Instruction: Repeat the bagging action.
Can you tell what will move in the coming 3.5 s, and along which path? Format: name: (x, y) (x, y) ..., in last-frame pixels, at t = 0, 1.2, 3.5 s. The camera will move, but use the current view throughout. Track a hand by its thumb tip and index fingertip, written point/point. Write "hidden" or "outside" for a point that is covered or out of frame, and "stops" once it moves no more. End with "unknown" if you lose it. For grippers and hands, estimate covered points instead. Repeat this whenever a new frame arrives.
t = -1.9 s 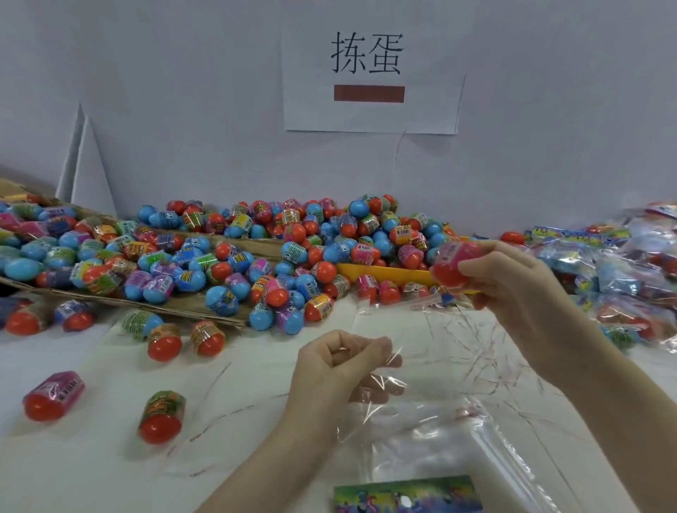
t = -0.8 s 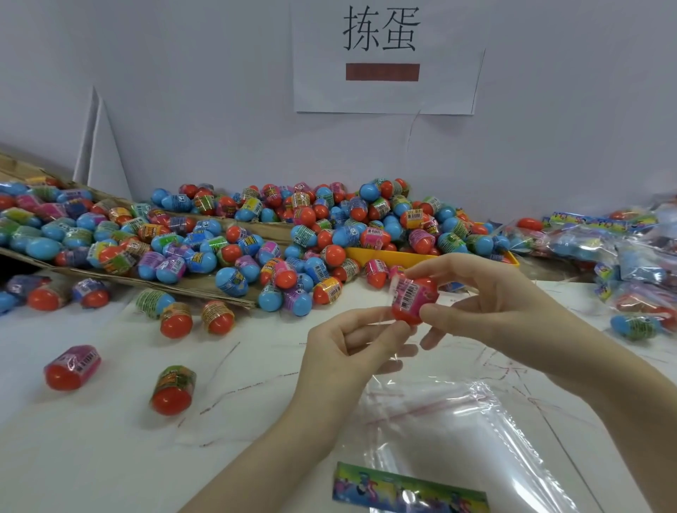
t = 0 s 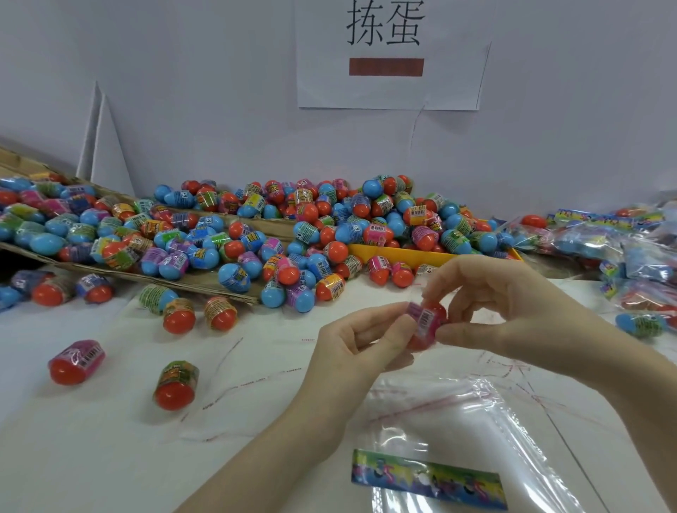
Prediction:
clear plastic bag with colorful header: (425, 402) (404, 420) hidden
red egg with pink wrapper: (423, 325) (403, 344) hidden
left hand: (416, 322)/(424, 302) (437, 363)/(437, 349) unknown
right hand: (424, 337)/(415, 302) (411, 347)/(397, 327) unknown

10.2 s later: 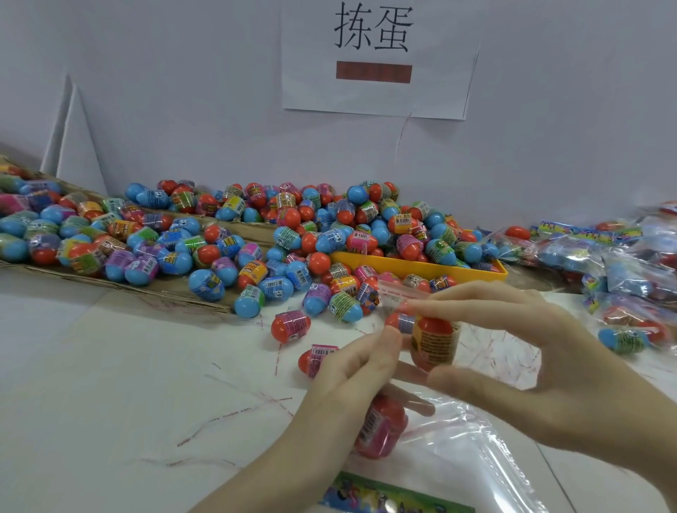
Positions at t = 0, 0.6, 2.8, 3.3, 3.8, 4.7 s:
clear plastic bag with colorful header: (400, 413) (399, 409) hidden hidden hidden (396, 364)
red egg with pink wrapper: (379, 426) (384, 434) hidden hidden hidden (363, 380)
red egg with orange wrapper: (434, 341) (420, 378) hidden hidden hidden (395, 375)
red egg with green wrapper: hidden hidden (358, 361) hidden hidden (396, 326)
left hand: (406, 321)/(449, 336) (412, 343)/(447, 353) unknown
right hand: (389, 378)/(367, 371) (417, 357)/(400, 357) (449, 273)/(435, 291) unknown

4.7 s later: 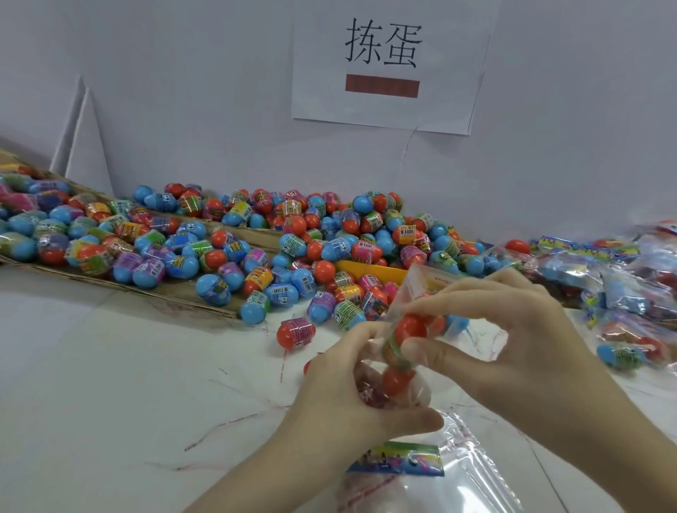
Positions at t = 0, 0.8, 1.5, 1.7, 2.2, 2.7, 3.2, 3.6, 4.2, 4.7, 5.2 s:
clear plastic bag with colorful header: (404, 376) (394, 396) (391, 391) (392, 389) (389, 381) (397, 378) (404, 391) (407, 397) (411, 405) (387, 410) (385, 416)
red egg with pink wrapper: (370, 389) (362, 418) (360, 409) (364, 409) (358, 411) (367, 418) (374, 429) (376, 435) (380, 442) (359, 445) (359, 449)
red egg with orange wrapper: (402, 386) (408, 413) (408, 402) (412, 414) (405, 409) (411, 410) (415, 417) (417, 429) (425, 441) (410, 443) (407, 444)
red egg with green wrapper: (405, 338) (378, 358) (363, 349) (368, 350) (374, 357) (369, 361) (374, 371) (379, 375) (381, 384) (370, 402) (370, 406)
red egg with blue wrapper: hidden hidden hidden hidden (409, 335) (475, 252) (419, 306) (425, 342) (437, 367) (413, 381) (405, 381)
left hand: (456, 427)/(422, 343) (409, 364)/(416, 373) (389, 331)/(415, 346) (392, 335)/(406, 354) (407, 359)/(402, 355) (428, 381)/(403, 333) (415, 393)/(411, 346) (429, 400)/(419, 347) (436, 412)/(425, 353) (372, 311)/(382, 304) (372, 317)/(389, 310)
right hand: (392, 361)/(376, 318) (426, 316)/(402, 374) (386, 419)/(379, 351) (388, 387)/(389, 353) (401, 339)/(395, 318) (467, 247)/(478, 229) (418, 315)/(385, 280) (413, 333)/(381, 323) (386, 314)/(379, 256) (363, 315)/(360, 279) (371, 311)/(371, 308)

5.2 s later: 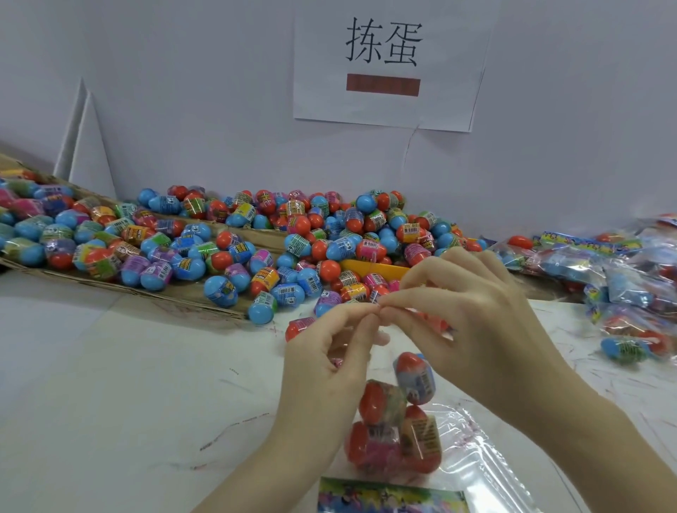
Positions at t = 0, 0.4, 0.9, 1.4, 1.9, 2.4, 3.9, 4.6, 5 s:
clear plastic bag with colorful header: (398, 413) (400, 417) (402, 420) (402, 419) (407, 412) (410, 410) (398, 408) (386, 390) (388, 391)
red egg with pink wrapper: (373, 445) (374, 454) (376, 456) (376, 455) (380, 447) (389, 439) (373, 438) (365, 416) (368, 412)
red egg with orange wrapper: (420, 440) (422, 444) (423, 445) (422, 445) (429, 439) (429, 418) (418, 427) (409, 411) (411, 406)
red egg with green wrapper: (382, 403) (383, 410) (384, 412) (384, 411) (387, 403) (386, 396) (376, 395) (369, 377) (370, 374)
red egg with blue wrapper: (415, 378) (411, 385) (412, 383) (412, 382) (422, 377) (412, 363) (412, 368) (404, 358) (405, 354)
thin adhesive backing strip: hidden hidden hidden (396, 319) (471, 289) hidden hidden hidden hidden
left hand: (383, 316)/(399, 308) (394, 327)/(410, 323) (394, 326)/(409, 328) (395, 330)/(404, 326) (372, 317)/(385, 312) (366, 318)/(377, 311) (349, 304)/(368, 304) (372, 330)/(368, 308) (362, 336)/(365, 332)
right hand: (381, 310)/(380, 307) (394, 300)/(403, 322) (400, 292)/(410, 315) (408, 287)/(411, 306) (498, 259)/(485, 277) (600, 319)/(577, 238) (534, 228)/(507, 224) (421, 325)/(411, 327) (425, 326)/(416, 324)

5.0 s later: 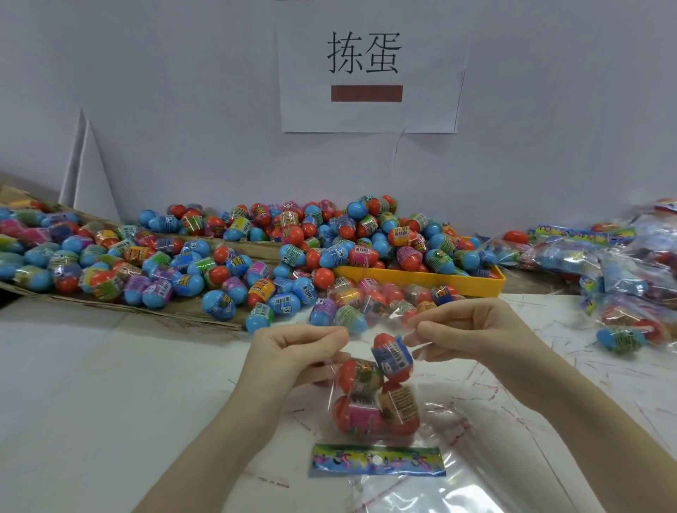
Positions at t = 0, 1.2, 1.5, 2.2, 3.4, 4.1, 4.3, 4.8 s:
clear plastic bag with colorful header: (378, 393) (377, 435) (389, 434) (389, 446) outside (658, 203) stops
red egg with pink wrapper: (359, 415) (354, 440) (371, 445) (369, 452) hidden hidden hidden hidden
red egg with orange wrapper: (400, 407) (398, 429) (414, 425) (410, 430) hidden hidden hidden hidden
red egg with green wrapper: (360, 378) (356, 398) (366, 405) (364, 410) hidden hidden hidden hidden
red egg with blue wrapper: (392, 356) (387, 373) (397, 373) (389, 377) hidden hidden hidden hidden
thin adhesive backing strip: hidden hidden hidden hidden hidden (405, 335) (390, 349) hidden
left hand: (349, 341)/(354, 337) (312, 377)/(323, 378) (305, 319)/(320, 339) (371, 423)/(363, 402) (325, 307)/(339, 315) (383, 336)/(393, 353) (389, 345)/(394, 357) outside/(440, 427)
right hand: (411, 328)/(403, 326) (415, 365)/(418, 370) (420, 358)/(420, 364) (429, 363)/(429, 377) (455, 292)/(480, 242) (420, 319)/(407, 301) (384, 353)/(374, 342) (508, 256)/(485, 230)

